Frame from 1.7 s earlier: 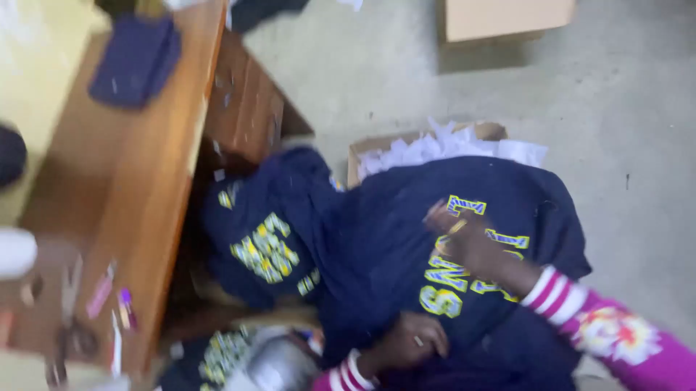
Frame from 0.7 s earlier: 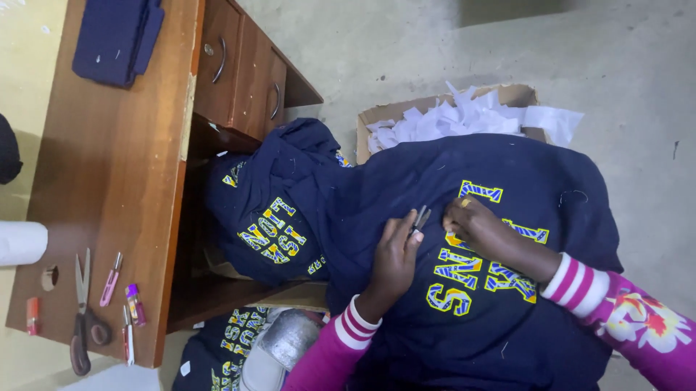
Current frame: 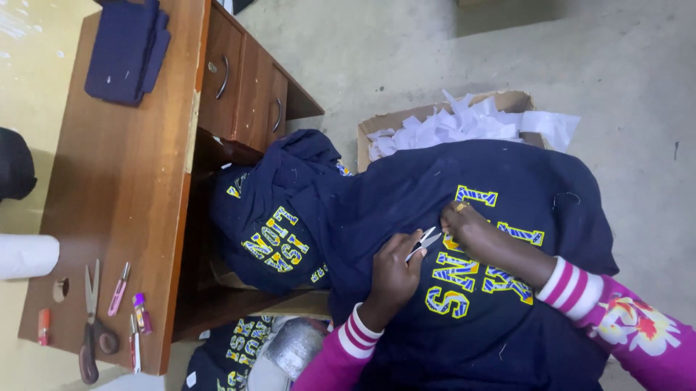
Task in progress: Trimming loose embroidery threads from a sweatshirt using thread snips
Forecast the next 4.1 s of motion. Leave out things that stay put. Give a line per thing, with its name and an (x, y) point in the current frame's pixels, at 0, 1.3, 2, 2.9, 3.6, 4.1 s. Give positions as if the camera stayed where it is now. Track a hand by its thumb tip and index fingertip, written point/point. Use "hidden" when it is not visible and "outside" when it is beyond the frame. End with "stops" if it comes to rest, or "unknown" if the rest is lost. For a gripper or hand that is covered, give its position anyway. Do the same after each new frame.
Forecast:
small metal thread snips: (422, 243) (433, 247) (439, 240) (463, 317) outside hidden
navy ISK LIONS sweatshirt: (468, 252) (470, 254) (468, 253) (469, 258) (469, 269) (462, 277)
left hand: (421, 249)/(421, 230) (427, 254)/(429, 238) (430, 250)/(434, 234) (452, 313)/(457, 311) outside/(512, 384) (482, 375)/(500, 359)
right hand: (453, 227)/(446, 231) (445, 226)/(447, 233) (446, 225)/(447, 231) (596, 274)/(579, 293) (575, 360)/(563, 294) (537, 307)/(535, 274)

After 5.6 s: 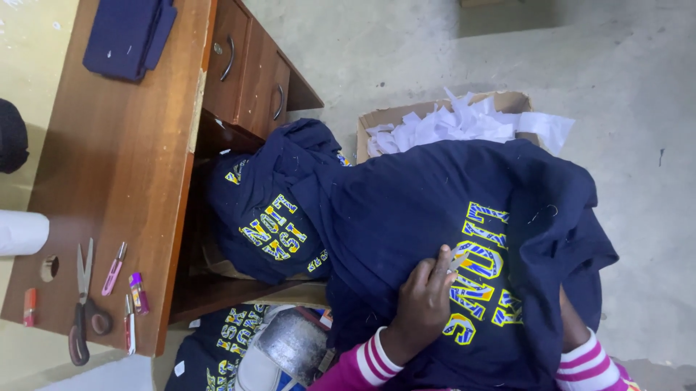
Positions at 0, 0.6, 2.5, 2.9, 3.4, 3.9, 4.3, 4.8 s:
small metal thread snips: (457, 261) (453, 256) (485, 285) (476, 287) outside (518, 362) (514, 324) (509, 279)
left hand: (451, 273)/(447, 247) (447, 269)/(447, 246) (484, 293)/(484, 268) (479, 295)/(478, 264) outside (516, 289)/(538, 269) (520, 353)/(549, 351) (506, 289)/(511, 260)
right hand: (576, 336)/(559, 314) (597, 363)/(568, 340) (644, 390)/(580, 370) (626, 350)/(564, 338) (530, 288)/(512, 278) (543, 305)/(540, 287) (548, 308)/(544, 288) (538, 313)/(536, 291)

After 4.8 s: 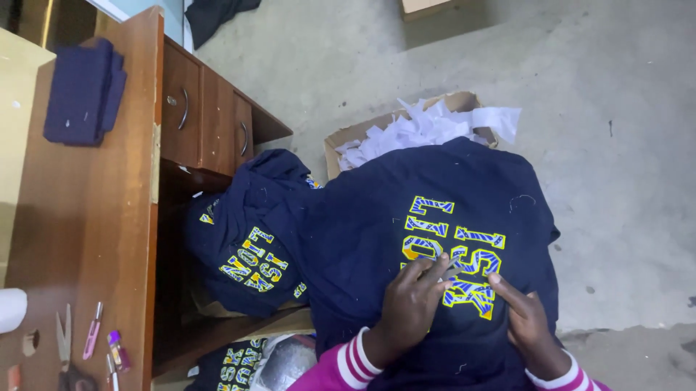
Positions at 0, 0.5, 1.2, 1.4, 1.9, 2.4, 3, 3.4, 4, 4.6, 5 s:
small metal thread snips: (448, 272) (447, 281) (463, 279) (462, 280) (467, 280) (470, 274) (479, 274) (475, 274) (455, 302) (452, 296) (445, 284)
left hand: (448, 281)/(447, 254) (442, 282)/(450, 265) (456, 287)/(463, 270) (456, 287)/(461, 268) (463, 287)/(464, 261) (461, 283)/(469, 263) (469, 284)/(477, 265) (467, 280)/(477, 264) (449, 307)/(455, 285) (442, 295)/(453, 280) (441, 290)/(446, 273)
right hand: (497, 299)/(491, 279) (495, 309)/(494, 286) (487, 286)/(500, 255) (487, 281)/(499, 251) (485, 283)/(495, 253) (486, 284)/(498, 251) (508, 274)/(506, 249) (505, 270)/(506, 248) (499, 306)/(490, 287) stops

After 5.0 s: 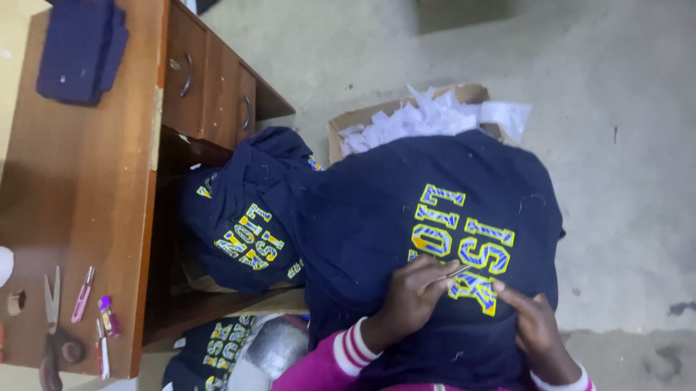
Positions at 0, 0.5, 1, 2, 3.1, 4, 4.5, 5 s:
small metal thread snips: (455, 273) (377, 181) (446, 282) (446, 219) (447, 224) (415, 224) (296, 264) (140, 316)
navy ISK LIONS sweatshirt: (435, 248) (432, 255) (426, 250) (431, 243) (430, 245) (431, 245) (492, 220) (492, 220)
navy ISK LIONS sweatshirt: (250, 230) (250, 230) (250, 230) (250, 230) (250, 230) (250, 230) (273, 208) (217, 255)
left hand: (450, 279)/(457, 262) (381, 175)/(394, 159) (422, 286)/(451, 266) (437, 227)/(446, 204) (433, 227)/(448, 213) (416, 226)/(421, 211) (254, 216)/(249, 217) (153, 290)/(162, 304)
right hand: (501, 302)/(493, 284) (482, 320)/(490, 306) (504, 248)/(475, 250) (483, 264)/(476, 252) (480, 258)/(477, 246) (499, 247)/(495, 239) unknown

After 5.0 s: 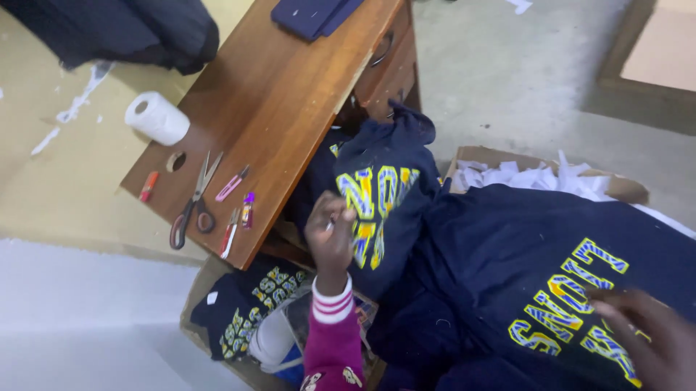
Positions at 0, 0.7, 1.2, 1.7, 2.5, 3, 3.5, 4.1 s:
small metal thread snips: (329, 224) (446, 313) (537, 383) (521, 358) (581, 354) (597, 361) (596, 363) (609, 370)
navy ISK LIONS sweatshirt: (372, 209) (476, 196) (533, 255) (545, 291) (564, 294) (566, 297) stops
left hand: (352, 208)/(348, 223) (377, 166)/(382, 147) (543, 377)/(562, 353) outside/(543, 368) (564, 361)/(585, 338) (576, 365)/(600, 349) (568, 364)/(596, 352) (584, 372)/(606, 356)
right hand: (576, 303)/(562, 292) (630, 266)/(633, 243) (599, 350)/(585, 344) (595, 334)/(580, 315) (616, 356)/(607, 356) (619, 363)/outside (620, 363)/outside (618, 366)/outside

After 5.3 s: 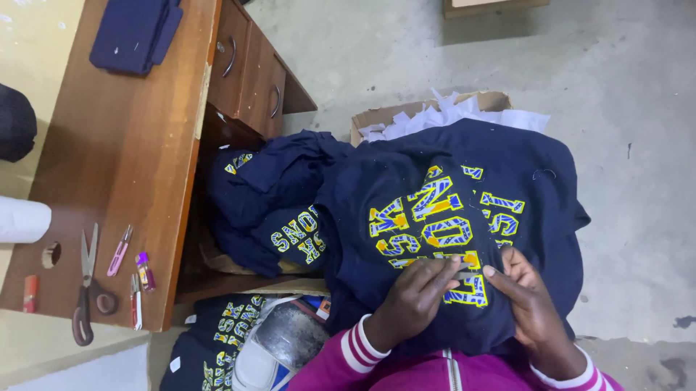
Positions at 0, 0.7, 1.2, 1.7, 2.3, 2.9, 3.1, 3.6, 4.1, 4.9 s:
small metal thread snips: (464, 273) (464, 273) (467, 271) (471, 271) (471, 285) (443, 299) (447, 299) (447, 300) (443, 293) (436, 259)
navy ISK LIONS sweatshirt: (424, 234) (425, 233) (424, 233) (429, 231) (433, 230) (435, 231) (437, 231) (439, 231) (437, 232) (432, 236)
left hand: (454, 280)/(459, 259) (448, 281)/(462, 264) (453, 282)/(461, 263) (454, 280)/(466, 262) (463, 291)/(471, 270) (438, 305)/(438, 289) (437, 303)/(441, 291) (431, 304)/(436, 291) (433, 300)/(435, 284) (428, 268)/(431, 249)
right hand: (487, 270)/(504, 273) (487, 255)/(511, 261) (484, 258)/(512, 267) (489, 257)/(517, 267) (489, 263)/(466, 252) (498, 256)/(465, 253) (501, 256)/(467, 253) (504, 259)/(468, 255) (500, 267)/(470, 257) (475, 244)/(458, 225)

